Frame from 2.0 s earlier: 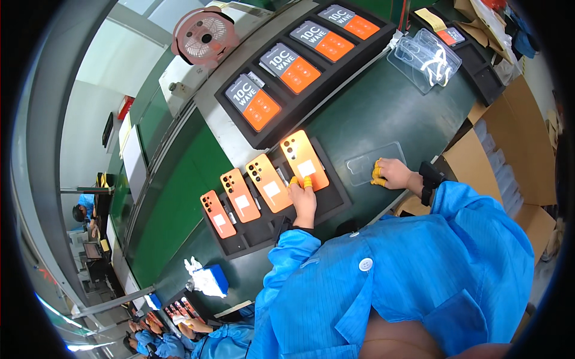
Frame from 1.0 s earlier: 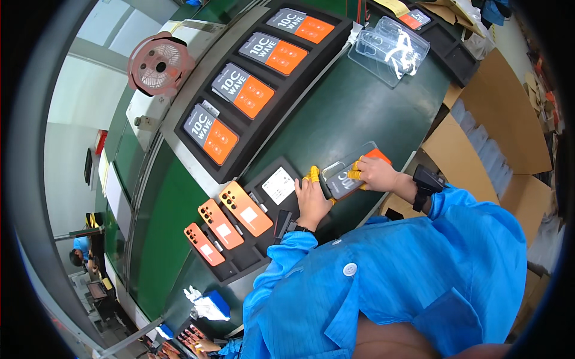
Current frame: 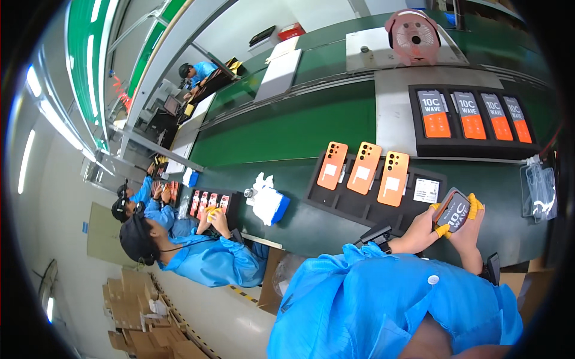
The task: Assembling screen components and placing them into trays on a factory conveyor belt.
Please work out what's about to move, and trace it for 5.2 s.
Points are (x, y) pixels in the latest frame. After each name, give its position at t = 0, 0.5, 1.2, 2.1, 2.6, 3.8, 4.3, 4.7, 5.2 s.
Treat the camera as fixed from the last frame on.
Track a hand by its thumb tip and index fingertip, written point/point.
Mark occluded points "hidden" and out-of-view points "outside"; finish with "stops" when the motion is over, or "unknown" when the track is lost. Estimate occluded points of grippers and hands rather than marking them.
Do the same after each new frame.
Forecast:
orange smartphone: (452, 212) (451, 225) (451, 225) (439, 207) (425, 202) (436, 211) stops
orange smartphone: (393, 179) (393, 179) (393, 179) (393, 179) (393, 179) (396, 191) (443, 208) (482, 217) (484, 220)
clear phone case: (452, 212) (445, 226) (444, 227) (433, 208) (418, 205) hidden hidden hidden hidden
clear phone case: hidden hidden hidden hidden (529, 183) (479, 224) (489, 216) stops
left hand: (444, 227)/(442, 208) (430, 235)/(429, 220) (428, 230)/(424, 220) (416, 239)/(417, 237) (409, 228)/(401, 233) (386, 201)/(381, 198) (422, 212)/(424, 210) (456, 219)/(461, 193) (463, 225)/(465, 207)
right hand: (442, 223)/(471, 195) (442, 207)/(444, 194) (438, 233)/(440, 225) (432, 207)/(433, 205) (515, 187)/(526, 186) (481, 226)/(489, 210) (445, 210)/(441, 202) (480, 228)/(483, 220) (468, 235)/(493, 214)

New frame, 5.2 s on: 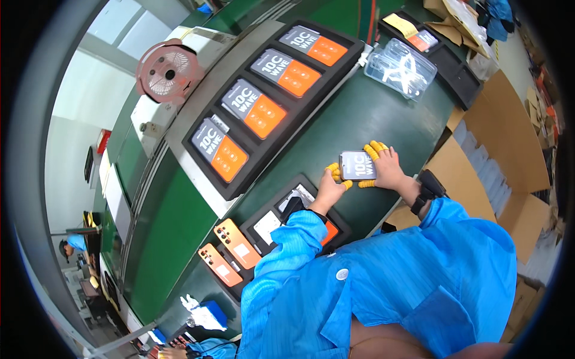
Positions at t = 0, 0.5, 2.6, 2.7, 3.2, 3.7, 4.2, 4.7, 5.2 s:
orange smartphone: (364, 165) (324, 206) (290, 287) (293, 287) (288, 266) (274, 255) (285, 246) stops
clear phone case: (364, 165) (325, 206) (295, 277) (297, 276) (294, 251) (279, 241) hidden hidden hidden
clear phone case: hidden hidden hidden hidden hidden hidden hidden (389, 73) (388, 96)
clear phone case: hidden hidden hidden hidden hidden hidden hidden (389, 73) (388, 96)
left hand: (350, 181)/(337, 165) (335, 204)/(322, 192) (291, 262)/(282, 262) (290, 261)/(281, 260) (319, 254)/(317, 246) (292, 252)/(291, 247) (247, 251)/(240, 254) (241, 254)/(236, 256) (240, 252)/(234, 255)
right hand: (363, 183)/(369, 144) (339, 199)/(341, 161) (321, 246)/(318, 233) (321, 246)/(320, 232) (307, 244)/(303, 236) (334, 207)/(335, 197) (384, 128)/(390, 116) (401, 81)/(405, 71) (406, 92)/(406, 90)

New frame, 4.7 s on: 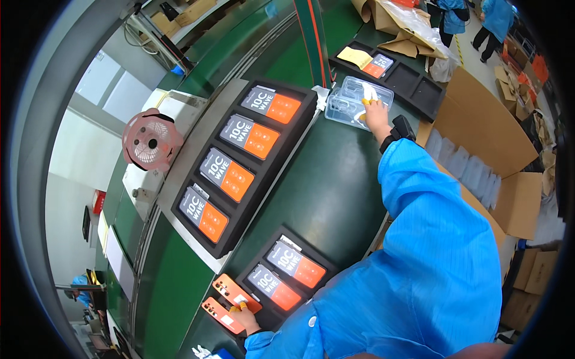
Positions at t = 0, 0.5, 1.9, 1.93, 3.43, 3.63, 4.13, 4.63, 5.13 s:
orange smartphone: (237, 294) (238, 294) (330, 224) (332, 220) (341, 233) (341, 233) (324, 248) (318, 262) (330, 272)
clear phone case: (350, 110) (351, 134) (363, 216) (363, 216) (329, 231) (340, 238) (325, 253) (319, 272) (332, 286)
clear phone case: (350, 110) (352, 134) (358, 164) stops
left hand: (242, 303)/(238, 305) (241, 302)/(236, 305) (324, 238)/(320, 233) (330, 235)/(325, 231) (328, 252)/(308, 230) (330, 254)/(310, 232) (327, 277)/(291, 252) (318, 283)/(302, 279) (320, 293)/(306, 287)
right hand: (363, 115)/(366, 103) (368, 126)/(367, 123) (335, 219)/(333, 212) (333, 218)/(332, 213) (351, 246)/(336, 229) (346, 251)/(334, 226) (334, 262)/(320, 226) (324, 279)/(323, 239) (323, 282)/(315, 265)

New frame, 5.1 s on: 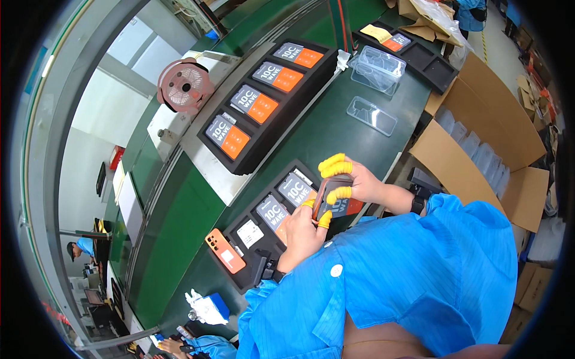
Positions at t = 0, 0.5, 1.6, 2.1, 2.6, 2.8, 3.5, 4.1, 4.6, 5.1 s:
orange smartphone: (338, 197) (312, 222) (272, 222) (260, 240) (256, 241) stops
orange smartphone: (226, 251) (226, 251) (226, 251) (226, 251) (226, 251) (226, 251) (225, 248) (226, 248) (346, 153) (355, 163)
clear phone case: (338, 197) (314, 221) (272, 222) (261, 240) (258, 242) (255, 243) hidden hidden hidden hidden
clear phone case: (372, 116) (372, 116) (372, 116) (372, 116) (370, 113) (372, 115) (367, 146) (349, 170) (340, 172) (352, 173)
left hand: (326, 213)/(313, 205) (300, 234)/(291, 230) (287, 240)/(286, 233) (269, 262)/(270, 258) (267, 261)/(273, 261) (263, 262)/(266, 266) (231, 257)/(222, 262) (221, 254)/(221, 250) (323, 188)/(310, 171) (331, 188)/(324, 166)
right hand: (330, 195)/(325, 174) (329, 225)/(326, 208) (276, 233)/(278, 218) (280, 229)/(282, 220) (380, 131)/(382, 123) (385, 121)/(389, 110) (378, 134)/(375, 128) (345, 167)/(344, 147) (345, 162)/(347, 156) (348, 183)/(349, 156)

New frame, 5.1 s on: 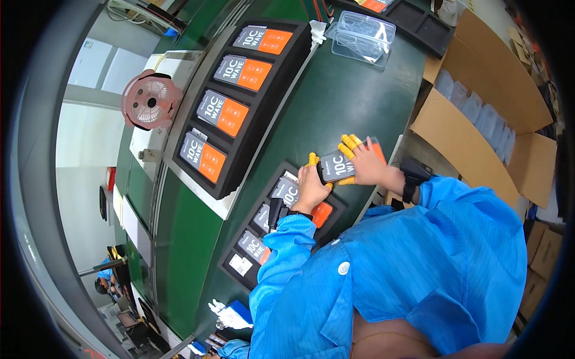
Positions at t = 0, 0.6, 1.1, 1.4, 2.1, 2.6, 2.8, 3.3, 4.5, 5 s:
orange smartphone: (350, 162) (338, 170) (312, 236) (301, 258) (284, 240) (280, 238) (280, 244) (286, 233) (250, 267) (250, 262)
clear phone case: (349, 165) (342, 165) (320, 219) (308, 242) (288, 231) (282, 233) (283, 239) (287, 230) (250, 268) hidden
left hand: (328, 183)/(316, 160) (339, 196)/(324, 175) (318, 241)/(303, 238) (303, 259)/(296, 255) (319, 251)/(306, 235) (315, 254)/(300, 240) (315, 259)/(302, 244) (317, 252)/(311, 242) (259, 280)/(263, 277) (254, 283)/(249, 288)
right hand: (346, 176)/(343, 146) (345, 181)/(328, 149) (335, 218)/(312, 191) (322, 232)/(313, 223) (298, 236)/(285, 226) (293, 241)/(280, 228) (293, 248)/(281, 234) (294, 238)/(289, 229) (330, 204)/(332, 197) (343, 189)/(342, 171)

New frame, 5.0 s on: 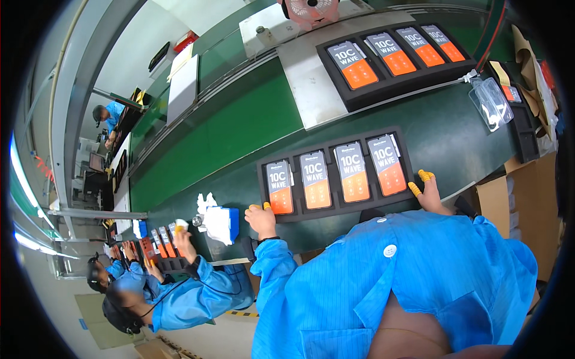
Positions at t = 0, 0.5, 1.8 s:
orange smartphone: (387, 165) (400, 162) (459, 30)
orange smartphone: (352, 171) (354, 174) (412, 45)
orange smartphone: (315, 180) (315, 187) (377, 56)
orange smartphone: (279, 187) (277, 197) (327, 76)
black foam tray: (334, 176) (334, 181) (389, 56)
left hand: (267, 207)/(257, 208) (264, 213)/(266, 215) (316, 94)/(310, 98)
right hand: (412, 186)/(421, 172) (407, 175)/(414, 174) (454, 46)/(459, 48)

